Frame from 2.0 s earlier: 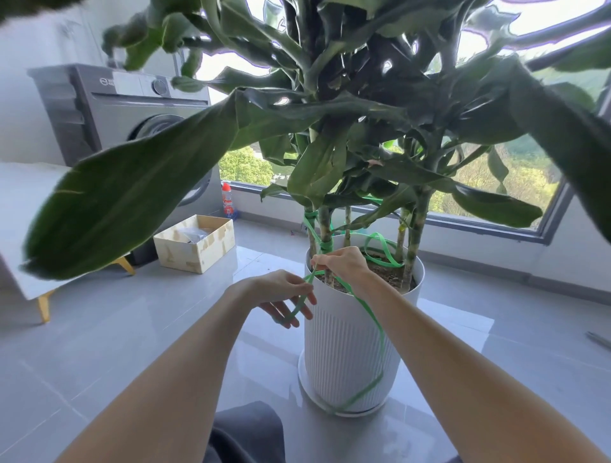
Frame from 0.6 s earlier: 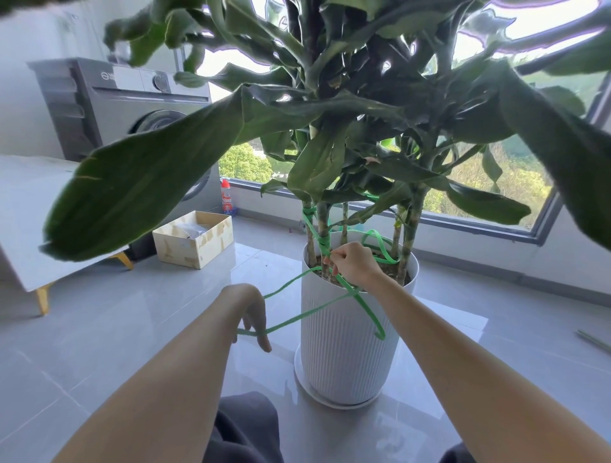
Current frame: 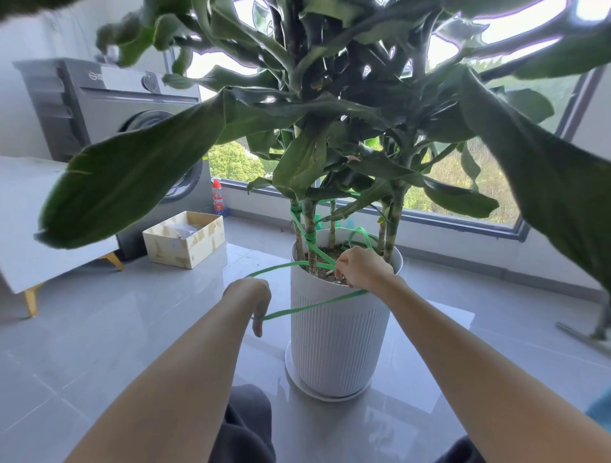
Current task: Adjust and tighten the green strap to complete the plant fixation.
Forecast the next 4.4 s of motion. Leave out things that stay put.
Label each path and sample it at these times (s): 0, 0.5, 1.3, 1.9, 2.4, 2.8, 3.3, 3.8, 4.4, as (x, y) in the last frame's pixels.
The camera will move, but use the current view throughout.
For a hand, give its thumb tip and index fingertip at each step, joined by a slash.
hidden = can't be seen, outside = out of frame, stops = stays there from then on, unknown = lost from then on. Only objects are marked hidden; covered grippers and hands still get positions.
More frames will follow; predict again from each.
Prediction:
green plastic strap: (327, 265) (328, 266) (333, 255) (335, 251) (348, 248) (361, 250) (371, 246) stops
left hand: (263, 342)/(253, 311) (262, 317)/(260, 309) (300, 258)/(304, 256) (313, 242)/(307, 240) (316, 235)/(310, 245) (342, 238)/(339, 233) (356, 239)/(355, 237) (361, 235)/(360, 234) (359, 235)/(360, 235)
right hand: (344, 266)/(338, 278) (348, 265)/(343, 274) (354, 259)/(346, 266) (361, 249)/(354, 261) (397, 251)/(390, 262) (398, 249)/(400, 242) (396, 246)/(389, 259) (401, 243)/(391, 255) (402, 249)/(387, 245)

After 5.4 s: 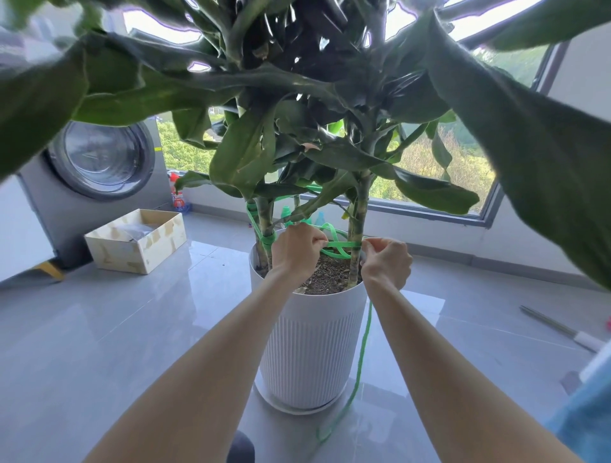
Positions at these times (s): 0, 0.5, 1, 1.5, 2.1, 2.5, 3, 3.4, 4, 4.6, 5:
green plastic strap: (342, 245) (339, 246) (336, 248) (341, 249) (340, 248) (339, 246) (331, 245) (322, 244) (297, 247) (280, 248) (285, 253)
left hand: (323, 237)/(326, 238) (322, 237)/(325, 239) (321, 233)/(320, 229) (335, 241)/(339, 238) (338, 242)/(342, 240) (332, 236)/(325, 234) (307, 232)/(302, 226) (303, 236)/(304, 231) (270, 236)/(263, 259) (247, 239)/(254, 234) (266, 241)/(268, 234)
right hand: (368, 240)/(367, 239) (367, 241)/(353, 238) (365, 246)/(347, 241) (366, 245)/(349, 238) (366, 245)/(349, 238) (365, 243)/(350, 236) (356, 236)/(363, 236) (335, 232)/(330, 232) (317, 235)/(315, 244) (283, 233)/(280, 239) (279, 232)/(281, 235)

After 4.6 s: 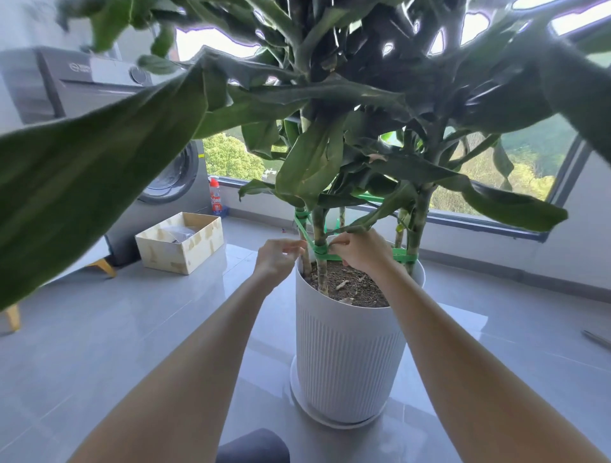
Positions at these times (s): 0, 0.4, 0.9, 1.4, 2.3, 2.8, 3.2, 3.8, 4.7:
green plastic strap: (330, 257) (335, 263) (329, 262) (329, 257) (354, 256) (360, 257) stops
left hand: (298, 247)/(304, 242) (318, 250)/(318, 242) (309, 251)/(305, 255) (299, 254)/(298, 259) (322, 264)/(317, 269) (330, 258)/(327, 265) (334, 254)/(328, 269) (327, 250)/(326, 262) (327, 250)/(326, 260)
right hand: (335, 242)/(330, 249) (330, 241)/(330, 244) (331, 239)/(331, 244) (343, 240)/(335, 243) (367, 293)/(357, 289) (367, 301)/(359, 294) (357, 301)/(356, 290) (338, 275)/(341, 270) (364, 271)/(354, 288)

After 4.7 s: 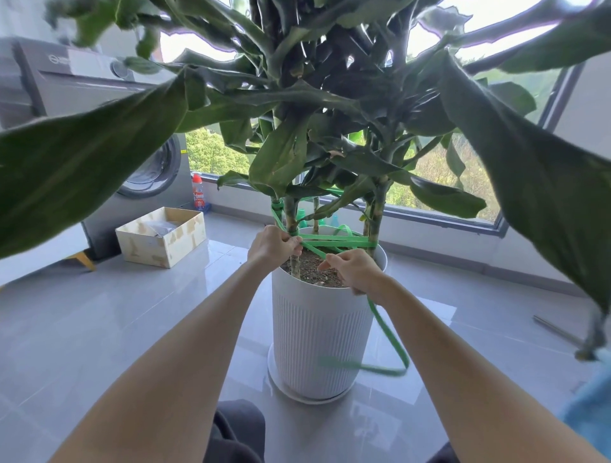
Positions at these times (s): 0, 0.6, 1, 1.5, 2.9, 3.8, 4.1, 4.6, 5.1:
green plastic strap: (329, 243) (332, 243) (335, 242) (336, 241) (349, 244) stops
left hand: (298, 237)/(297, 247) (298, 236)/(297, 249) (301, 240)/(298, 250) (307, 232)/(300, 239) (325, 236)/(326, 253) (324, 240)/(323, 241) stops
right hand: (328, 255)/(320, 270) (366, 249)/(367, 253) (373, 245)/(373, 249) (376, 244)/(379, 246) (385, 251)/(386, 253) (384, 246)/(387, 246) stops

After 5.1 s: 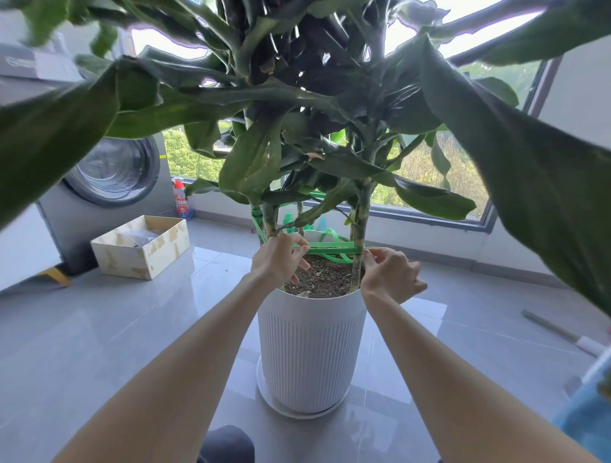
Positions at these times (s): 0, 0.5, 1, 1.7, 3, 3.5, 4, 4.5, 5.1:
green plastic strap: (335, 248) (333, 248) (324, 250) (320, 248) (295, 249) (296, 251) (293, 251) stops
left hand: (308, 245)/(307, 245) (308, 246)/(307, 243) (298, 248)/(298, 250) (290, 251)/(291, 248) (252, 243)/(258, 244) (272, 253)/(279, 248) (280, 249)/(281, 243) (280, 246)/(287, 255) (263, 236)/(263, 243)
right hand: (369, 249)/(372, 249) (364, 252)/(357, 241) (353, 263)/(344, 251) (358, 243)/(364, 240) (306, 240)/(310, 245) (294, 239)/(299, 242) (296, 239)/(300, 241) (297, 238)/(301, 242) (307, 239)/(305, 236)

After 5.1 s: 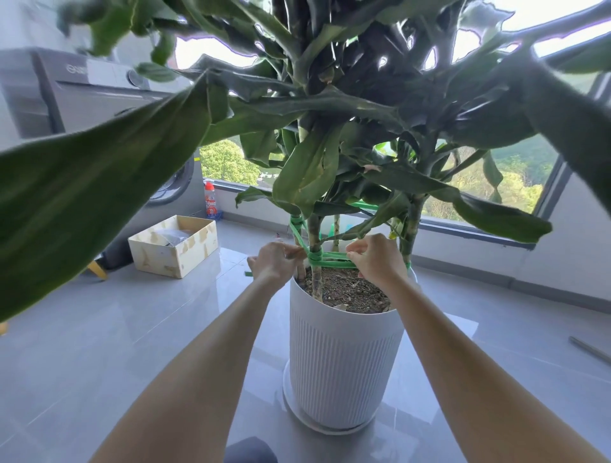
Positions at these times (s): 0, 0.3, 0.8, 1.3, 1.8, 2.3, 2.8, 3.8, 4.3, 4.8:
green plastic strap: (333, 260) (336, 258) (337, 260) (337, 261) (344, 261) (350, 262) (341, 264) (350, 261) stops
left hand: (306, 245)/(303, 252) (304, 245)/(303, 245) (309, 252)/(307, 253) (307, 254)/(308, 255) (305, 267)/(312, 270) (321, 267)/(318, 269) (317, 260)/(315, 262) (335, 260)/(329, 268) (336, 259)/(332, 263) (343, 261)/(338, 267)
right hand: (350, 251)/(348, 247) (359, 251)/(351, 248) (363, 250)/(352, 251) (364, 251)/(354, 253) (380, 264)/(374, 257) (376, 297)/(368, 301) (353, 268)/(353, 267) (372, 265)/(375, 267) (371, 263)/(373, 270) (374, 260)/(375, 268)

